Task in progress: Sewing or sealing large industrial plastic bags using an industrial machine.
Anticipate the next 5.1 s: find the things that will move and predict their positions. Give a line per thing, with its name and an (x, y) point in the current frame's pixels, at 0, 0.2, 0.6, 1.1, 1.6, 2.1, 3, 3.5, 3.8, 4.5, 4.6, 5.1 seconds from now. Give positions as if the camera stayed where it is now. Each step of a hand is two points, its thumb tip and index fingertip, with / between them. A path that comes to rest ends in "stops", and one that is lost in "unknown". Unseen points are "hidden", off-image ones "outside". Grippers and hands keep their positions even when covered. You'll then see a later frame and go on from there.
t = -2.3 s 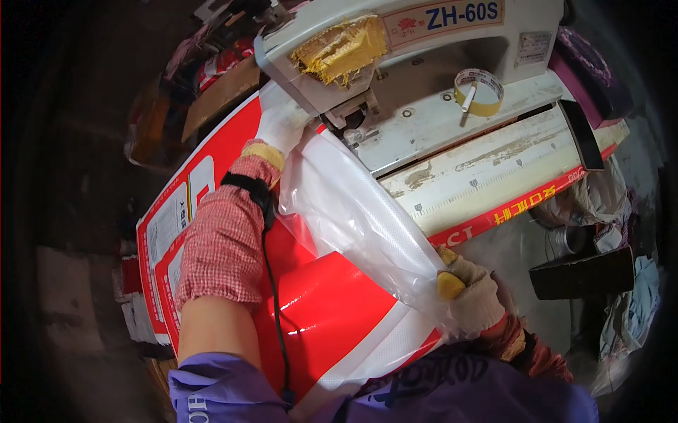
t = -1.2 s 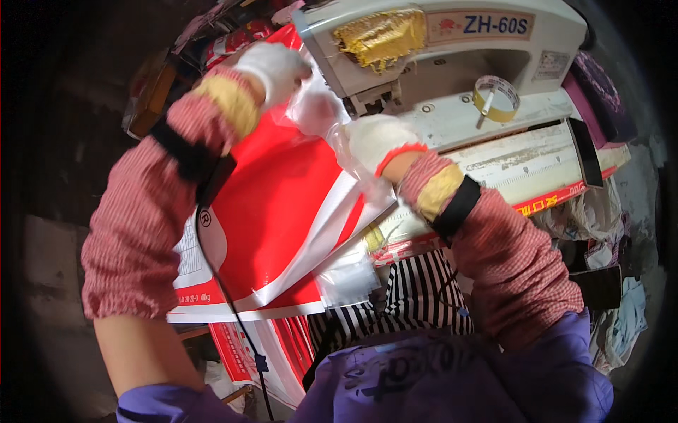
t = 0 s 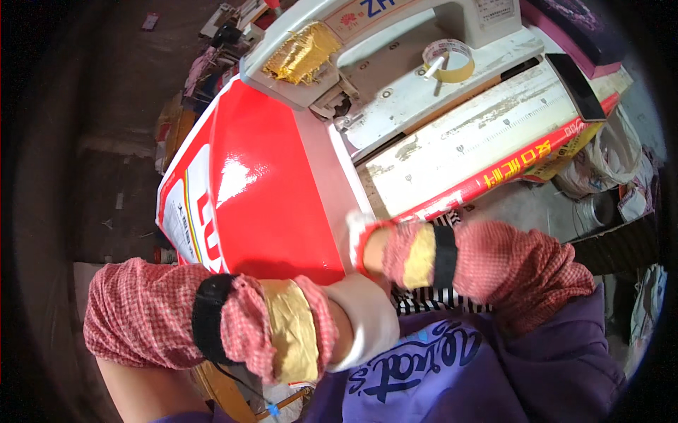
red and white LUXI plastic bag with liner: (260, 180) (257, 196) (251, 213) (239, 204) (254, 209) (256, 182) (212, 151) (176, 198) (194, 246) (203, 360) (213, 385) (289, 368)
left hand: (344, 339)/(347, 335) (350, 330)/(347, 326) (337, 353)/(341, 338) (321, 356)/(319, 349) (324, 356)/(316, 349) (352, 289)/(361, 280) (316, 145)/(317, 138) (152, 272)/(134, 266) (206, 305)/(199, 304) (257, 405)/(257, 401) (279, 420)/(278, 415) (364, 394)/(371, 393)
right hand: (350, 231)/(356, 222) (338, 185)/(333, 169) (342, 175)/(348, 156) (342, 162)/(347, 160) (347, 173)/(349, 167) (362, 180)/(364, 178) (316, 153)/(313, 146) (242, 254)/(248, 248) (270, 339)/(276, 328) (207, 286)/(202, 277) (201, 353)/(191, 350) (282, 302)/(290, 297)

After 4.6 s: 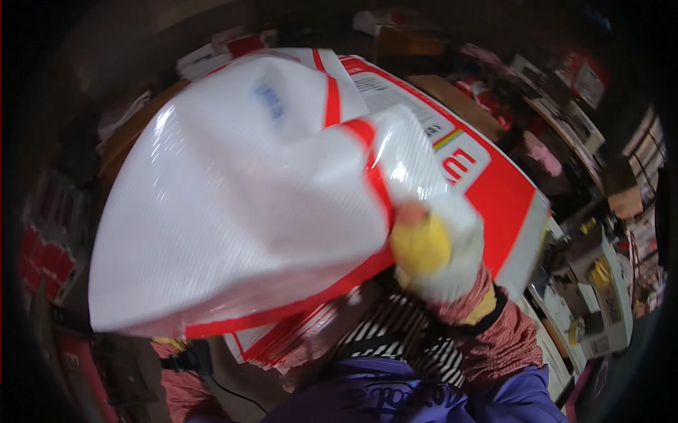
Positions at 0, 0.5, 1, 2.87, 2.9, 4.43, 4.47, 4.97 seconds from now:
red and white LUXI plastic bag with liner: (254, 190) (235, 241) (273, 257) (374, 321) stops
red and white LUXI plastic bag with liner: (450, 153) (450, 153) (450, 153) (504, 209) (507, 208) (531, 258) (534, 261) (535, 272)
left hand: (174, 273)/(180, 268) (229, 333)/(230, 337) (229, 332)/(228, 333) (494, 228)/(500, 232) (484, 245)/(489, 249) (611, 154)/(607, 144) (611, 153)/(606, 142) (599, 170)/(600, 161)
right hand: (408, 207)/(400, 179) (340, 223)/(344, 230) (327, 251)/(324, 247) (495, 264)/(483, 260) (504, 255)/(495, 250) (466, 324)/(470, 305) (472, 333)/(476, 315) (543, 317)/(545, 299)

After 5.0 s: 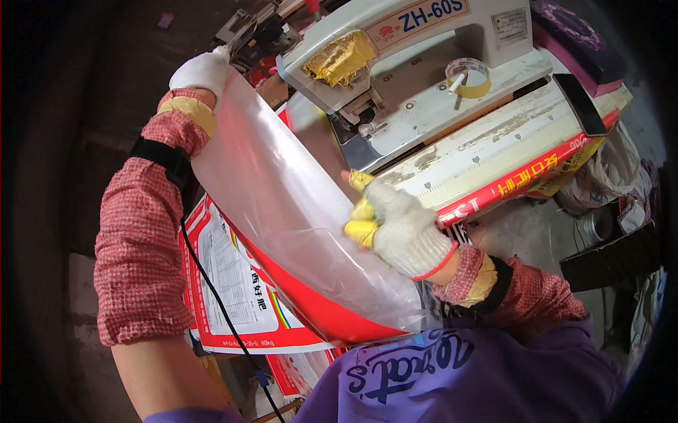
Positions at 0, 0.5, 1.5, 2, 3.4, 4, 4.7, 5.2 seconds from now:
red and white LUXI plastic bag with liner: (291, 222) (290, 233) (341, 261) (317, 209) (276, 191) (257, 164) (267, 187) (271, 190)
left hand: (221, 63)/(217, 54) (256, 69)/(251, 62) (337, 139)/(339, 137) (280, 75)/(285, 66) (347, 316)/(373, 282) (350, 284)/(346, 271) (414, 299)/(417, 288) (366, 308)/(367, 301)
right hand: (349, 222)/(348, 188) (318, 231)/(314, 215) (449, 280)/(451, 267) (372, 158)/(365, 146) (387, 195)/(392, 181) (347, 162)/(358, 170) (347, 155)/(351, 162) (374, 183)/(375, 180)

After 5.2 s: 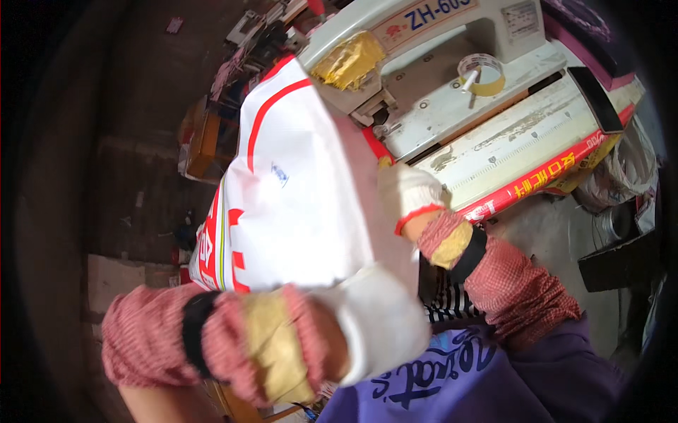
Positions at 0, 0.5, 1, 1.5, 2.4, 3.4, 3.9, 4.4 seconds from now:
red and white LUXI plastic bag with liner: (286, 196) (251, 164) (238, 191) (256, 260) (324, 363) (299, 349) stops
red and white LUXI plastic bag with liner: (274, 267) (274, 267) (274, 267) (274, 267) (274, 267) (274, 267) (274, 239) (273, 242)
left hand: (376, 315)/(378, 307) (346, 166)/(345, 163) (181, 278)/(166, 273) (261, 330)/(269, 319) (393, 400)/(394, 401) (311, 361)/(302, 361) (358, 222)/(343, 214) (248, 243)/(257, 232)
right hand: (389, 186)/(389, 183) (358, 171)/(354, 157) (289, 197)/(294, 189) (295, 294)/(296, 296) (335, 305)/(330, 297) (310, 370)/(317, 367) (383, 184)/(376, 184) (363, 234)/(369, 227)

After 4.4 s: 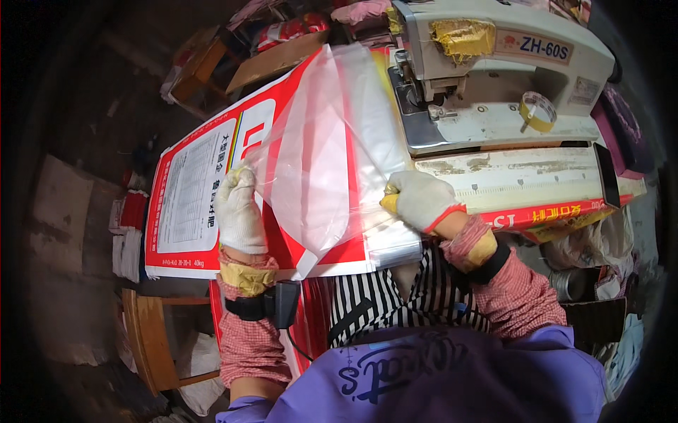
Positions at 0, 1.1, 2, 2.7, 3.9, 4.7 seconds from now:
red and white LUXI plastic bag with liner: (265, 180) (277, 226) (288, 150) (295, 180) (337, 236) (315, 181)
left hand: (249, 166)/(264, 157) (337, 91)/(340, 73) outside outside (389, 106)/(392, 106) (390, 57)/(385, 53)
right hand: (384, 202)/(390, 197) (289, 169)/(287, 148) (404, 223)/(375, 231) (395, 207)/(391, 199) (476, 282)/(472, 266) (423, 131)/(420, 130)

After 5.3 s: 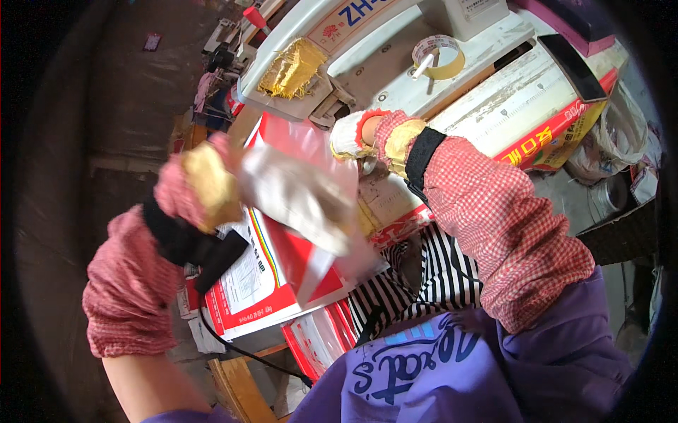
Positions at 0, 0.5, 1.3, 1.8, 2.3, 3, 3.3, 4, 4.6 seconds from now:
red and white LUXI plastic bag with liner: (286, 201) (276, 204) (263, 205) (250, 189) (251, 226) (274, 211) (276, 200) (249, 187) (227, 168)
left hand: (250, 191)/(260, 175) (232, 280)/(220, 258) (343, 301)/(350, 282) (291, 303)/(269, 287) (306, 328)/(306, 318) (326, 338)/(320, 331) (368, 301)/(372, 290) (355, 271)/(353, 266) (220, 232)/(224, 228)
right hand: (349, 155)/(347, 153) (342, 167)/(348, 170) (355, 165)/(360, 153) (340, 166)/(347, 156) (357, 155)/(357, 154) (341, 180)/(345, 182) (341, 179)/(344, 182) (349, 167)/(356, 163) (295, 180)/(291, 164)

